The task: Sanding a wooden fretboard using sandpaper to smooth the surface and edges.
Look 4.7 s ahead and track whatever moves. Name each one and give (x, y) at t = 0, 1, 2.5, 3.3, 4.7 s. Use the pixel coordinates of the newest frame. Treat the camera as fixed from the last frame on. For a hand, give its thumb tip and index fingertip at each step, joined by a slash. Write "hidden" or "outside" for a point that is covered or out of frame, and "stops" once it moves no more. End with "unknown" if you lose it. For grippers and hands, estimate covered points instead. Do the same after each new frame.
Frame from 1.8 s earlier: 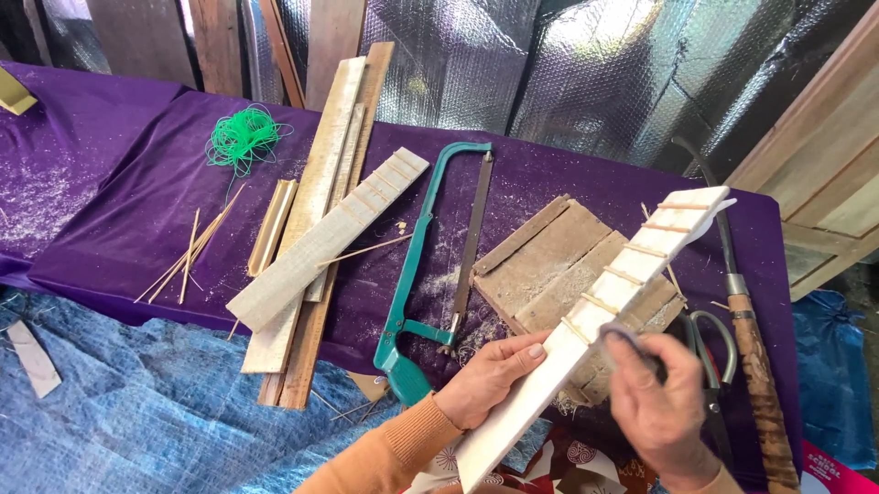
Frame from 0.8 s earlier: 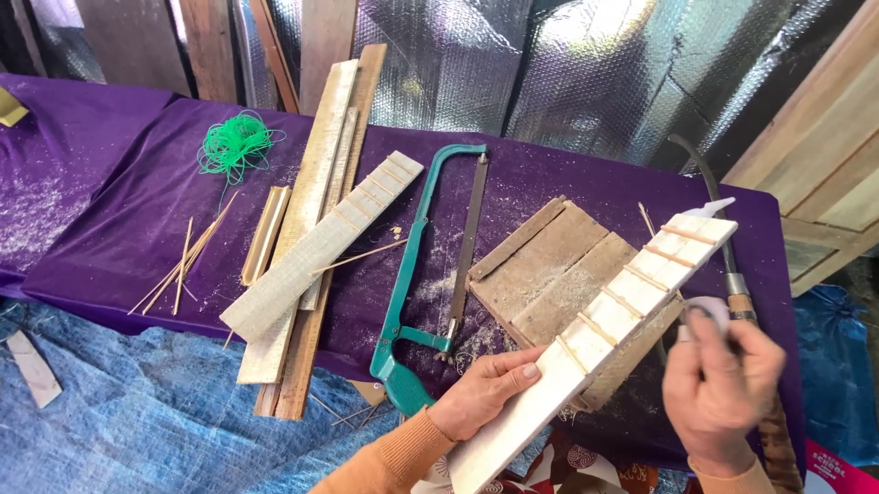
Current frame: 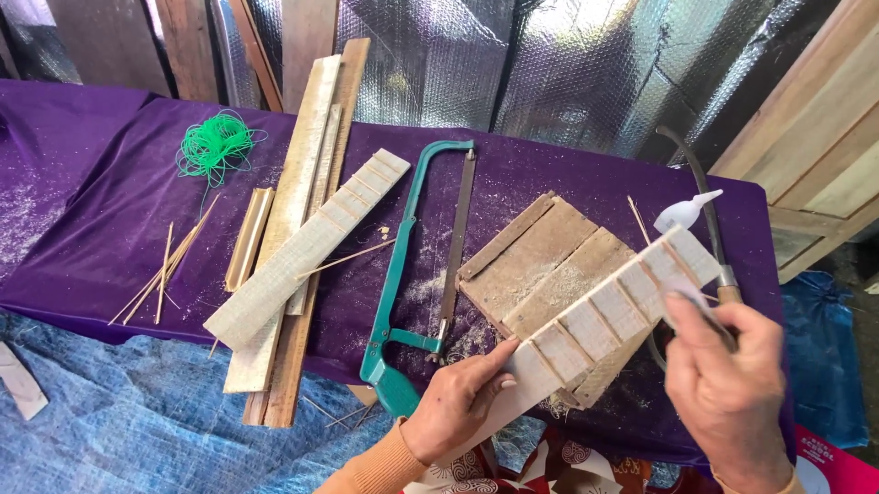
pale wooden fretboard with frets: (577, 339) (580, 336) (579, 332) (577, 326) (576, 318)
piece of sandpaper: (685, 296) (658, 312) (625, 316) (642, 327) (606, 341)
right hand: (691, 327)/(679, 303) (672, 338)/(650, 314) (638, 331)/(617, 309) (659, 351)/(638, 327) (635, 362)/(604, 340)

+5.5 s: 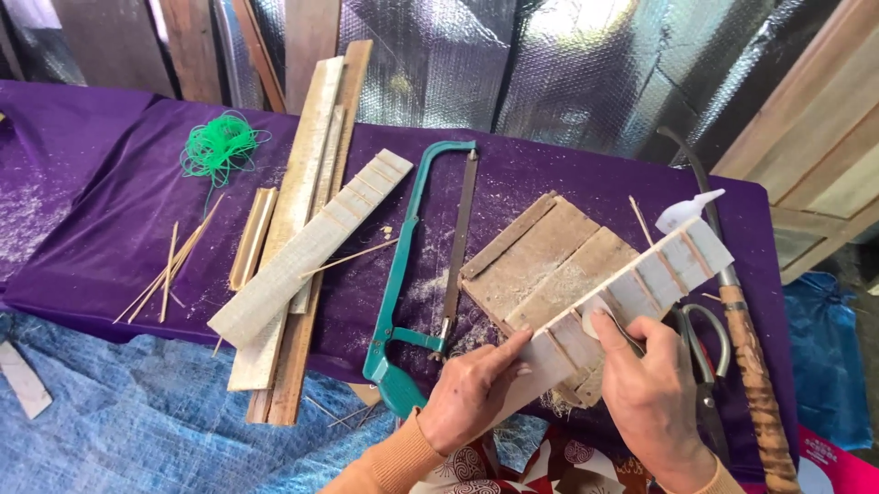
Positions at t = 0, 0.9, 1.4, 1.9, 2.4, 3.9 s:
piece of sandpaper: (599, 318) (659, 312) (671, 306) (681, 301) (688, 294) (713, 249)
left hand: (520, 364)/(524, 328) (511, 361)/(513, 325) (511, 362)/(514, 325) (505, 360)/(510, 321) (506, 364)/(510, 327) (500, 366)/(506, 329)
right hand: (625, 335)/(599, 314) (682, 336)/(659, 313) (693, 337)/(667, 311) (689, 329)/(671, 306) (719, 327)/(683, 299) (739, 285)/(706, 260)

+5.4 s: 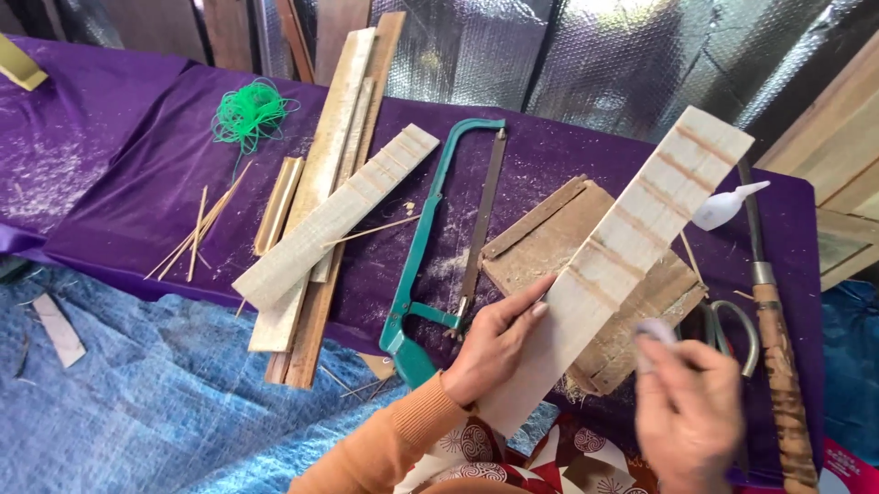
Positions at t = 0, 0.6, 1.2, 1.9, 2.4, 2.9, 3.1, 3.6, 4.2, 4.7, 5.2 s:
pale wooden fretboard with frets: (613, 263) (595, 285) (600, 279) (627, 278) (615, 234) (460, 221) (545, 260) (621, 274) (520, 238) (464, 154) (499, 203)
piece of sandpaper: (655, 333) (588, 346) (559, 370) (599, 358) (575, 416) (709, 430) (710, 376) (635, 366) (542, 353) (511, 207) (530, 244)
square wooden plank box: (591, 281) (591, 281) (591, 281) (591, 281) (591, 281) (591, 281) (591, 281) (591, 281) (591, 281) (603, 296) (600, 277)
left hand: (543, 308)/(552, 272) (561, 328)/(572, 296) (554, 325)/(572, 296) (577, 330)/(598, 296) (563, 284)/(587, 260) (437, 280)/(446, 226) (507, 334)/(530, 269) (536, 364)/(563, 313) (456, 323)/(495, 281) (441, 196)/(463, 170) (470, 232)/(491, 201)
right hand: (639, 361)/(649, 344) (594, 375)/(587, 349) (574, 394)/(558, 372) (613, 378)/(600, 361) (586, 439)/(569, 423) (694, 446)/(703, 435) (695, 401)/(702, 384) (600, 380)/(625, 354) (657, 372)/(701, 350) (577, 391)/(623, 345) (633, 377)/(645, 330)

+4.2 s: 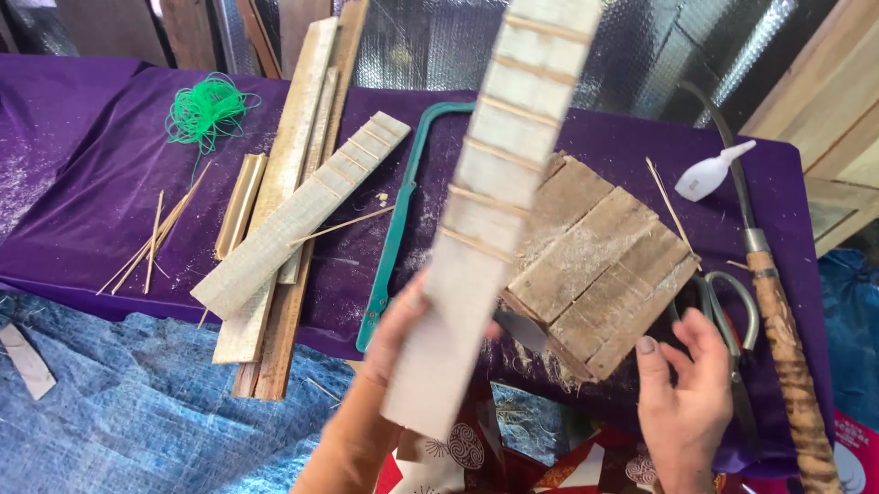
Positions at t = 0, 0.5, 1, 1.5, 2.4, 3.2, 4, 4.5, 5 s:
pale wooden fretboard with frets: (489, 206) (423, 121) (466, 173) (452, 190) (456, 223) (479, 235) (467, 238) (465, 238) (419, 233)
piece of sandpaper: (522, 329) (479, 176) (502, 215) (495, 229) (495, 283) (521, 293) (509, 294) (504, 295) (470, 281)
square wooden plank box: (591, 263) (580, 265) (576, 246) (568, 238) stops
left hand: (424, 302)/(468, 258) (400, 167)/(425, 142) (436, 205)/(459, 174) (423, 232)/(446, 195) (420, 295)/(445, 248) (432, 308)/(459, 258) (424, 310)/(451, 260) (418, 314)/(448, 266) (377, 309)/(414, 254)
right hand: (648, 342)/(692, 314) (566, 371)/(611, 318) (624, 351)/(632, 300) (515, 356)/(505, 336) (525, 356)/(533, 336) (551, 409)/(557, 388) (576, 440)/(570, 423) (571, 411)/(586, 378) (516, 385)/(515, 365)

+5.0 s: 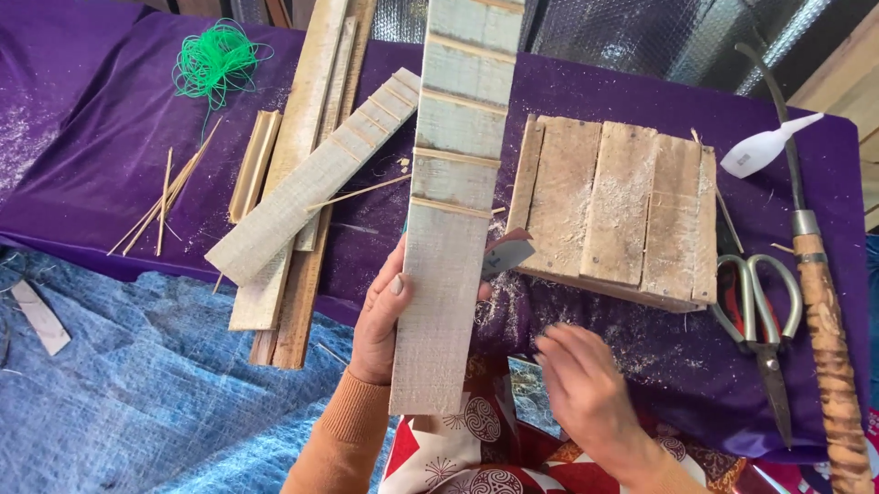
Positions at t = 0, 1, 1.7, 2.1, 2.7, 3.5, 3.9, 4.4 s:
pale wooden fretboard with frets: (453, 199) (494, 207) (507, 212) (494, 214) (475, 207) (633, 251) (675, 262) (656, 252)
piece of sandpaper: (507, 252) (542, 267) (558, 271) (548, 265) (534, 268) (646, 332) (694, 360) (626, 355)
left hand: (408, 279)/(445, 222) (443, 290)/(475, 232) (455, 295)/(478, 235) (445, 290)/(473, 229) (422, 295)/(438, 241) (540, 311)/(579, 271) (581, 327)/(618, 284) (569, 324)/(596, 288)
right hand: (539, 361)/(539, 341) (525, 351)/(527, 333) (585, 390)/(585, 368) (440, 460)/(426, 433) (571, 431)/(569, 410) (616, 343)/(623, 317) (697, 348)/(707, 341) (621, 361)/(659, 356)

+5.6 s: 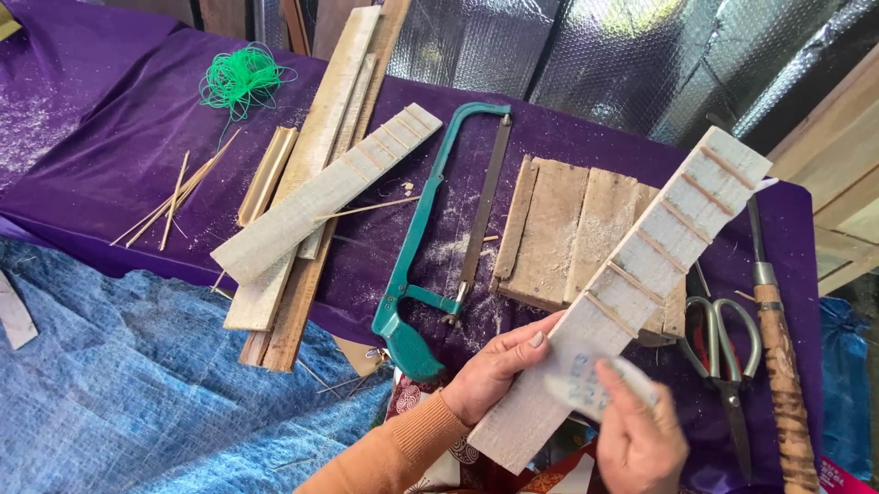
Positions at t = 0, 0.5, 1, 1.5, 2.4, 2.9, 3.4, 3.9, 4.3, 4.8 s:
pale wooden fretboard with frets: (625, 295) (619, 296) (615, 293) (617, 290) (612, 290) (629, 300) (626, 305) (617, 292) (622, 289) (632, 268)
piece of sandpaper: (593, 380) (574, 395) (581, 383) (587, 377) (575, 403) (590, 355) (584, 349) (550, 371) (538, 387) (556, 364)
left hand: (546, 343)/(573, 316) (542, 339)/(570, 314) (540, 337)/(569, 311) (543, 335)/(573, 309) (540, 338)/(565, 309) (552, 356)/(585, 341) (545, 359)/(575, 351) (552, 353)/(579, 349) (543, 327)/(588, 313) (546, 316)/(578, 298)
right hand: (617, 395)/(603, 372) (605, 403)/(586, 381) (605, 390)/(597, 370) (618, 386)/(605, 367) (599, 418)/(585, 396) (598, 375)/(587, 347) (610, 369)/(593, 338) (578, 381)/(563, 352) (568, 397)/(550, 369) (591, 376)/(574, 346)

